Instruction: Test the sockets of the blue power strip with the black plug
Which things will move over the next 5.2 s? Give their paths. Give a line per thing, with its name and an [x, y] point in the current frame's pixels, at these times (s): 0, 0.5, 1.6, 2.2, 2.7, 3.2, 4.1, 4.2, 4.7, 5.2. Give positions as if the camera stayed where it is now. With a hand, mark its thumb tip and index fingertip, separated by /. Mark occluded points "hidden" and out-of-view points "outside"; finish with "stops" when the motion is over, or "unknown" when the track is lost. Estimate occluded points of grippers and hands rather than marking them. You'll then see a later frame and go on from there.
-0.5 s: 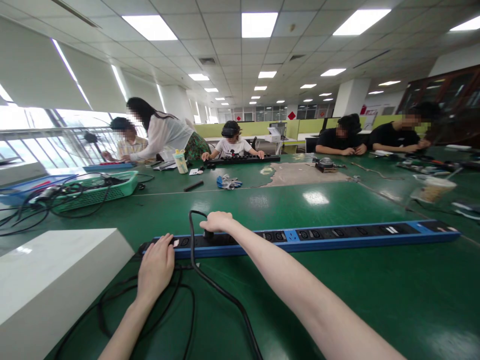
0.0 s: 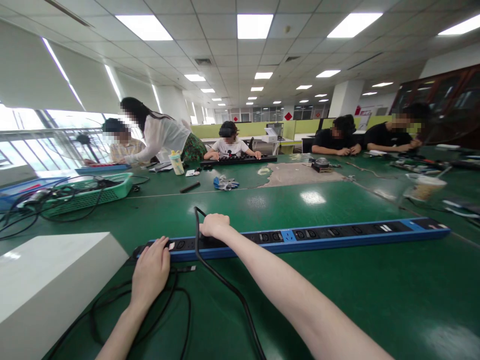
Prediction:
black plug with cord: hidden [208, 235] [208, 237] [208, 238] [208, 235] [211, 227] [220, 235] stops
left hand: [169, 252]/[171, 239] [169, 252]/[171, 239] [170, 251]/[172, 238] [169, 252]/[172, 238] [169, 251]/[172, 238] [169, 252]/[172, 239] [170, 253]/[172, 239] [170, 252]/[172, 239] [171, 252]/[172, 239] [197, 255]/[202, 239]

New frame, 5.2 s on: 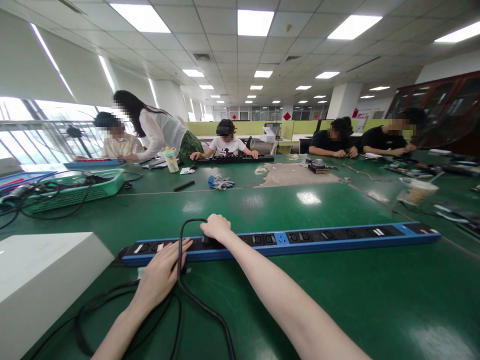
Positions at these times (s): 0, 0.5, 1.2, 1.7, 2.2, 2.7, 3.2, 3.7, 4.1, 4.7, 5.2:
black plug with cord: [209, 238] [209, 239] [210, 238] [210, 238] [226, 219] [246, 234] [257, 235] [252, 231] [252, 237] stops
left hand: [185, 259]/[191, 242] [193, 261]/[199, 243] stops
right hand: [204, 227]/[208, 226] [205, 224]/[209, 226] [207, 223]/[209, 226] [205, 224]/[209, 226] [218, 207]/[223, 215] [234, 227]/[247, 230] [251, 235]/[255, 235] [256, 227]/[254, 233] [252, 234]/[250, 238] stops

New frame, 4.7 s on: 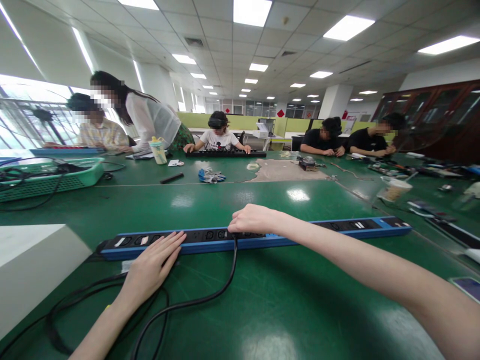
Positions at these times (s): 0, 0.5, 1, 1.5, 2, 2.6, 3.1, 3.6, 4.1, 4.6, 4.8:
black plug with cord: [237, 230] [238, 231] [236, 240] [236, 237] [237, 238] [252, 215] [281, 227] [280, 233] [278, 235] stops
left hand: [181, 255]/[188, 236] [180, 255]/[188, 236] [181, 256]/[188, 236] [181, 256]/[188, 236] [181, 255]/[188, 236] [182, 256]/[189, 236] [194, 245]/[195, 235] [256, 231]/[257, 225] stops
right hand: [240, 230]/[238, 233] [241, 230]/[239, 233] [237, 238]/[238, 239] [238, 238]/[238, 239] [239, 238]/[239, 239] [259, 216]/[254, 221] [287, 228]/[283, 231] [284, 234]/[282, 236] [280, 234]/[280, 236] [279, 238]/[279, 239] [278, 237]/[278, 238]

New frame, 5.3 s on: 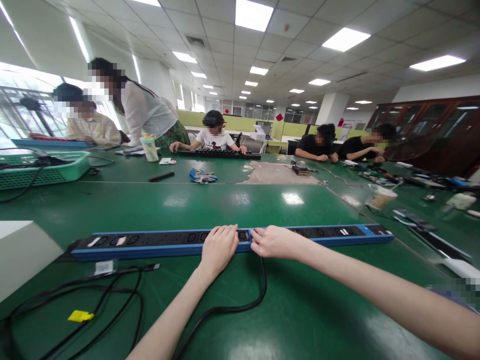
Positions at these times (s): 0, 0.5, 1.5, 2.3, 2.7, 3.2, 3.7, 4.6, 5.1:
black plug with cord: [259, 246] [258, 238] [260, 240] [259, 241] [259, 242] [265, 233] [321, 218] [299, 232] [298, 235]
right hand: [258, 245]/[259, 246] [255, 232]/[259, 226] [256, 230]/[257, 228] [255, 229]/[255, 227] [255, 229]/[255, 227] [262, 218]/[263, 219] [319, 214]/[319, 215] [293, 227]/[293, 227] [292, 228]/[292, 227]

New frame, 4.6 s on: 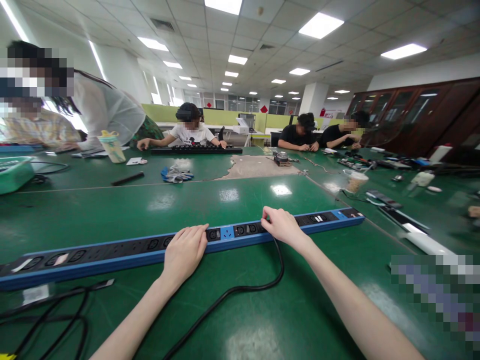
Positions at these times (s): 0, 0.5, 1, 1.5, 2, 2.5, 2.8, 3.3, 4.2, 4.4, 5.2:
black plug with cord: [271, 224] [270, 228] [271, 228] [270, 224] [270, 226] [293, 201] [295, 211] [295, 220] [292, 215] stops
right hand: [265, 219]/[266, 220] [264, 221]/[264, 220] [264, 222]/[264, 221] [267, 221]/[271, 220] [264, 222]/[266, 220] [295, 199]/[295, 198] [297, 210]/[296, 207] [293, 218]/[289, 218] [287, 211]/[294, 214] stops

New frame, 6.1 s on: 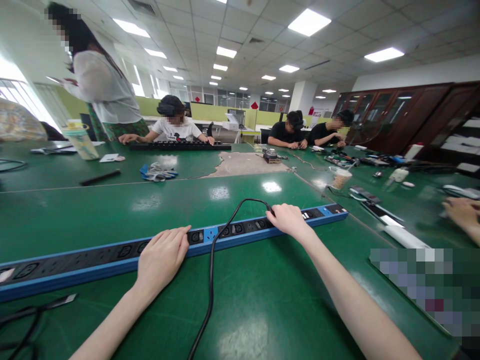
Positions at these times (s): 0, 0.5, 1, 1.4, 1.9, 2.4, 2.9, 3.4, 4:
black plug with cord: [275, 215] [276, 214] [276, 213] [275, 215] [276, 214] [276, 212] [276, 212] [291, 202] [294, 216]
right hand: [268, 210]/[276, 216] [269, 211]/[276, 215] [268, 211]/[276, 215] [269, 211]/[276, 216] [270, 211]/[276, 216] [270, 210]/[276, 215] [269, 210]/[276, 217] [291, 198]/[297, 204] [300, 212]/[303, 214]

